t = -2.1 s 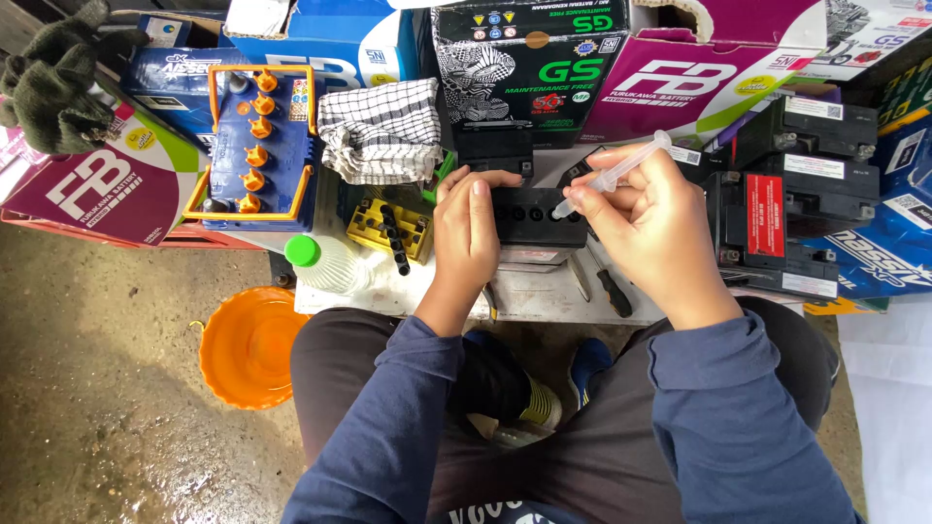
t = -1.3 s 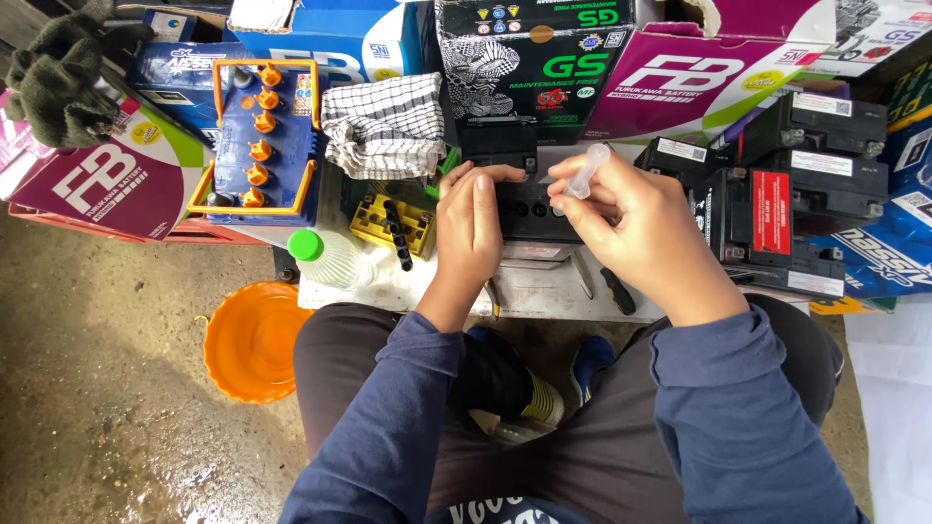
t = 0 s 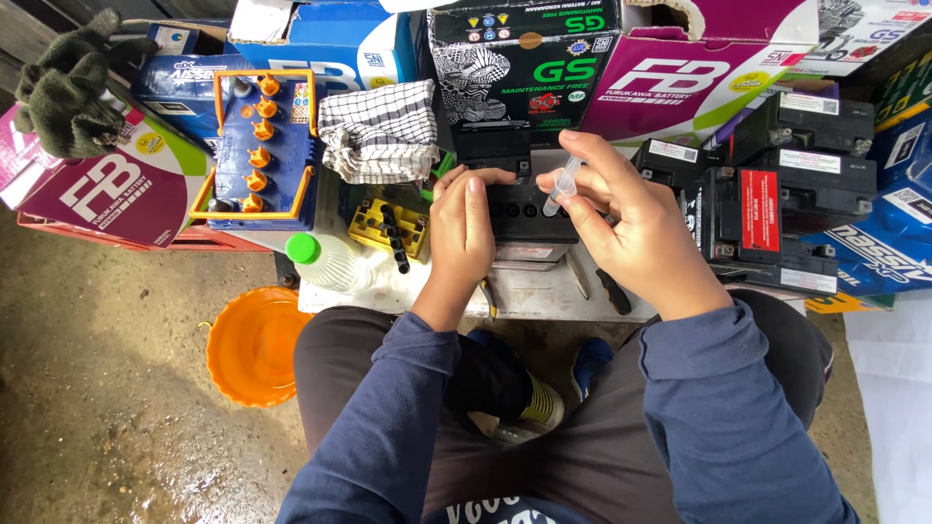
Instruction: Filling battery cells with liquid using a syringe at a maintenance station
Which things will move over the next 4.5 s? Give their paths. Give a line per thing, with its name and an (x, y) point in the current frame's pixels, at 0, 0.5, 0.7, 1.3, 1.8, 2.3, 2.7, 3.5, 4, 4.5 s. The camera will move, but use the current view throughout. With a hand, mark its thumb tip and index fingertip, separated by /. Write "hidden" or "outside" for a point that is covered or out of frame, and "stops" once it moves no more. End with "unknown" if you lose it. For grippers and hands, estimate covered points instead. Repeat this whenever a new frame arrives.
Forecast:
right hand: (568, 199)/(564, 140) (566, 200)/(561, 144) (567, 199)/(560, 145) (564, 199)/(555, 150) (562, 198)/(551, 156) (563, 199)/(549, 157) (563, 197)/(547, 158) (559, 198)/(548, 162) (562, 195)/(554, 161) (588, 176)/(588, 136)

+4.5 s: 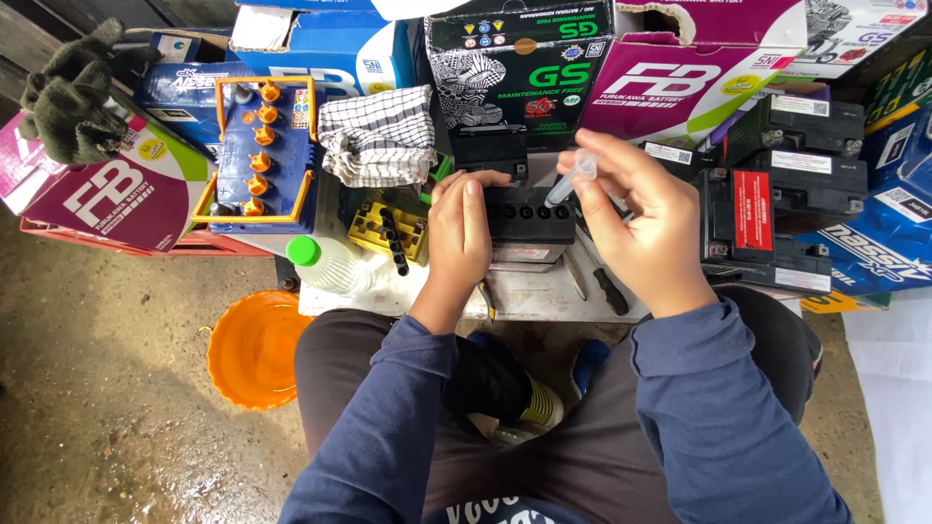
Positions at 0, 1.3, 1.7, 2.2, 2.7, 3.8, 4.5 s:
clear plastic syringe: (572, 178) (265, 405) (244, 399) (272, 364) (268, 356) (259, 359) (256, 360)
left hand: (469, 185)/(507, 184) (269, 403)/(248, 392) (244, 421)/(219, 412) (239, 388)/(233, 378) (273, 374)/(269, 363) (254, 369)/(261, 359) (257, 366)/(259, 360)
right hand: (581, 178)/(581, 139) (269, 420)/(252, 413) (258, 410)/(254, 407) (280, 370)/(286, 360) (288, 367)/(300, 354) (278, 364)/(290, 350) (272, 367)/(286, 351)

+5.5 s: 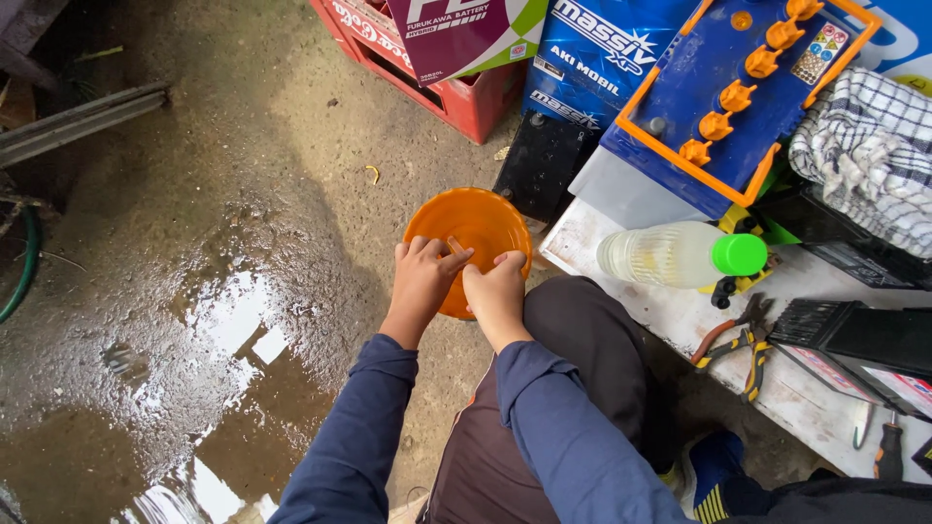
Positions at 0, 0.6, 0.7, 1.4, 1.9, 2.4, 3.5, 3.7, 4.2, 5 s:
clear plastic syringe: (462, 255) (465, 269) (466, 272) (631, 318) outside outside outside outside outside outside
left hand: (462, 262)/(467, 255) (460, 277)/(463, 254) (466, 283)/(470, 258) (587, 322)/(616, 296) (899, 433)/outside outside outside stops
right hand: (474, 269)/(495, 263) (489, 303)/(507, 282) (496, 305)/(513, 280) (630, 358)/(620, 299) outside outside outside outside outside outside

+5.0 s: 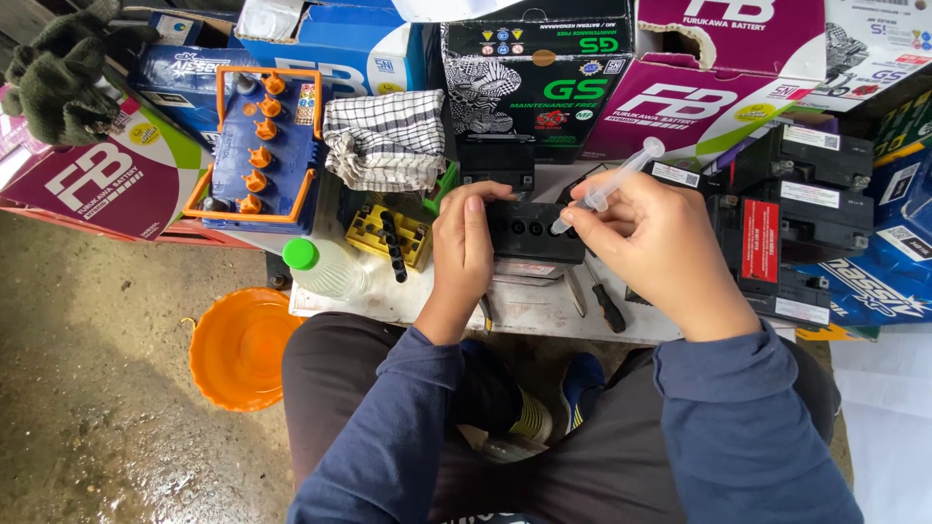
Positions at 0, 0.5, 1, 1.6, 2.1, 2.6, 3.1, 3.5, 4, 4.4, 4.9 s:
clear plastic syringe: (604, 189) (609, 194) (581, 198) (584, 203) (585, 205) (580, 207) stops
right hand: (577, 211)/(581, 196) (582, 219)/(570, 187) (566, 229)/(551, 196) (563, 230)/(557, 203) (573, 228)/(620, 153) (576, 225)/(596, 158) (575, 225)/(594, 161) (577, 224)/(591, 164) (575, 223)/(588, 166) (607, 224)/(586, 168) (642, 226)/(587, 175)

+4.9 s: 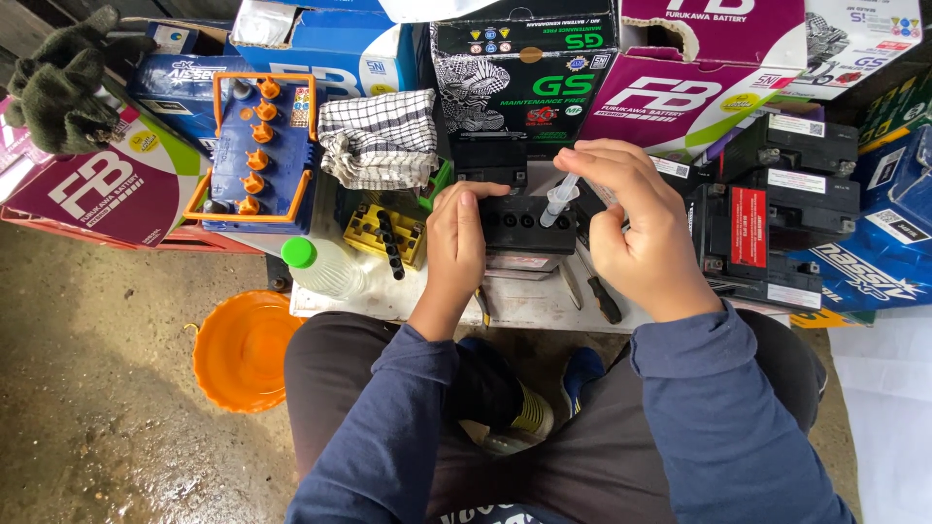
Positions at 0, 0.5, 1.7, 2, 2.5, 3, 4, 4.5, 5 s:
right hand: (623, 210)/(566, 161) (602, 197)/(562, 164) (621, 204)/(560, 166) (619, 205)/(558, 168) (620, 202)/(558, 172) (618, 199)/(555, 173) (613, 197)/(552, 178) (605, 205)/(550, 178) (550, 204)/(545, 176)

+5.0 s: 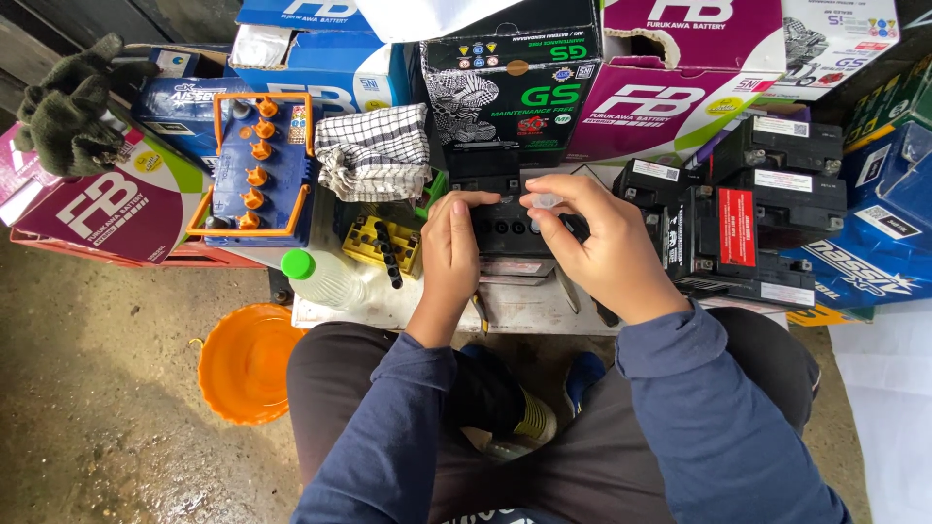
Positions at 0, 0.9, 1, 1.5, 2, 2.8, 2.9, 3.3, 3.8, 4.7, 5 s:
clear plastic syringe: (540, 208) (554, 194) (550, 190) (438, 274) (299, 406) (254, 392) (259, 388) (262, 382) (250, 378) (242, 378) (240, 378)
left hand: (451, 203)/(494, 202) (450, 202)/(492, 199) (452, 202)/(491, 194) (439, 300)/(408, 263) (304, 392)/(297, 376) (239, 434)/(222, 420) (235, 427)/(220, 414) (252, 407)/(236, 390) (269, 391)/(261, 379) (243, 390)/(242, 382) (241, 390)/(241, 382)
right hand: (538, 211)/(531, 185) (557, 186)/(561, 154) (549, 185)/(560, 147) (435, 275)/(422, 264) (300, 417)/(289, 400) (269, 403)/(267, 400) (272, 398)/(272, 394) (274, 388)/(276, 380) (269, 383)/(264, 366) (263, 381)/(260, 367) (259, 379)/(258, 367)

